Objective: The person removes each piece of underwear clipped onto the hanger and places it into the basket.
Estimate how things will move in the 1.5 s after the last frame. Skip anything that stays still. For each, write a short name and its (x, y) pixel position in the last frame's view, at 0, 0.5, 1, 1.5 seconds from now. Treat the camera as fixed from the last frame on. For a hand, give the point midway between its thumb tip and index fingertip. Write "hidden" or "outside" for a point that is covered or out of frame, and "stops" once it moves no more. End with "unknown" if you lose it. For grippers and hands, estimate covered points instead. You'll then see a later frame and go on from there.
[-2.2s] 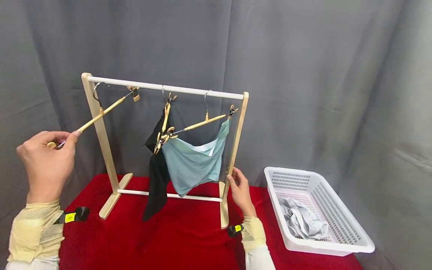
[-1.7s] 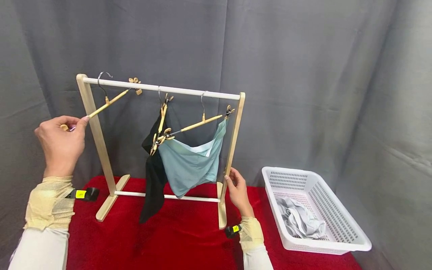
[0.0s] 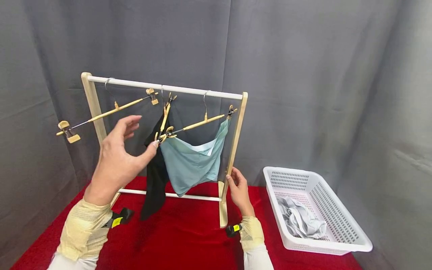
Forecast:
left hand: (152, 130) (166, 134) (158, 133) unknown

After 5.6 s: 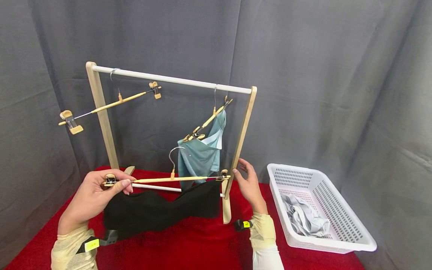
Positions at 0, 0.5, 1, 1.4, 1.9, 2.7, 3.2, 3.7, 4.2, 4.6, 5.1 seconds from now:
wooden clip hanger: (173, 179) (180, 176) (187, 175) (189, 176) (191, 176) (194, 178) (205, 181) (206, 179) stops
black underwear: (163, 210) (175, 209) (183, 210) (187, 212) (184, 215) (174, 221) (172, 223) (173, 222) (171, 223) (172, 224) (175, 239)
left hand: (137, 181) (146, 178) (151, 177) (154, 178) (156, 178) (160, 178) (169, 178) (160, 170) (161, 168) stops
right hand: (236, 163) (243, 156) (236, 166) (240, 167) (240, 167) (241, 172) (234, 183) stops

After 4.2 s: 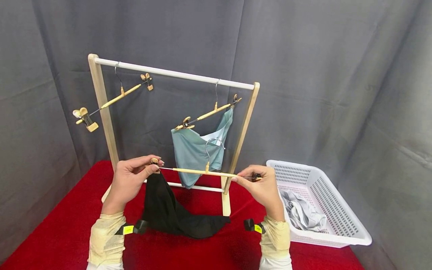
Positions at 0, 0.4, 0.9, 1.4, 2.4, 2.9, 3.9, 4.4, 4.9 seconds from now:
wooden clip hanger: (207, 173) (207, 172) (207, 172) (206, 176) (195, 177) (193, 171) (196, 171) (194, 170) (192, 168)
black underwear: (174, 214) (175, 215) (178, 229) (178, 229) (178, 229) (178, 229) (169, 232) (174, 207) (200, 191)
left hand: (164, 162) (165, 161) (165, 160) (169, 164) (175, 180) (173, 177) (177, 176) (176, 175) (174, 174)
right hand: (236, 176) (236, 176) (236, 176) (235, 177) (225, 173) (197, 203) (184, 229) (189, 194) (208, 183)

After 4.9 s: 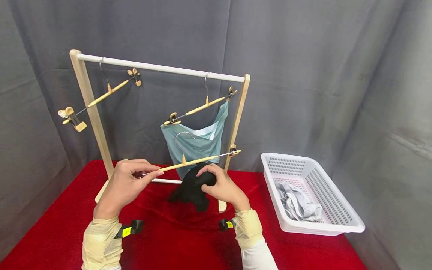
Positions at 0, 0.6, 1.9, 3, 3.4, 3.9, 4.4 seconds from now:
black underwear: (194, 187) (216, 186) (295, 180) (291, 180) (291, 182) (300, 183) (300, 183)
right hand: (202, 179) (226, 176) (298, 171) (300, 177) (290, 168) (272, 153) (242, 145)

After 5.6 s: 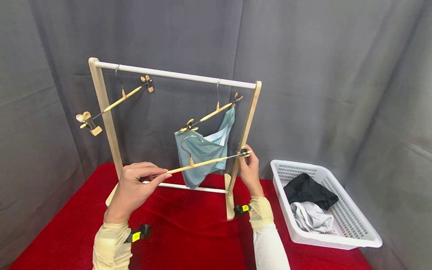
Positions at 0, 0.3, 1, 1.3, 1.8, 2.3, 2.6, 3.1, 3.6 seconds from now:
wooden clip hanger: (192, 166) (192, 165) (154, 150) (135, 135) (137, 123) (148, 103) (157, 100) (164, 102) hidden
left hand: (173, 174) (172, 173) (133, 161) (112, 152) (119, 137) (133, 116) (142, 113) (150, 112) unknown

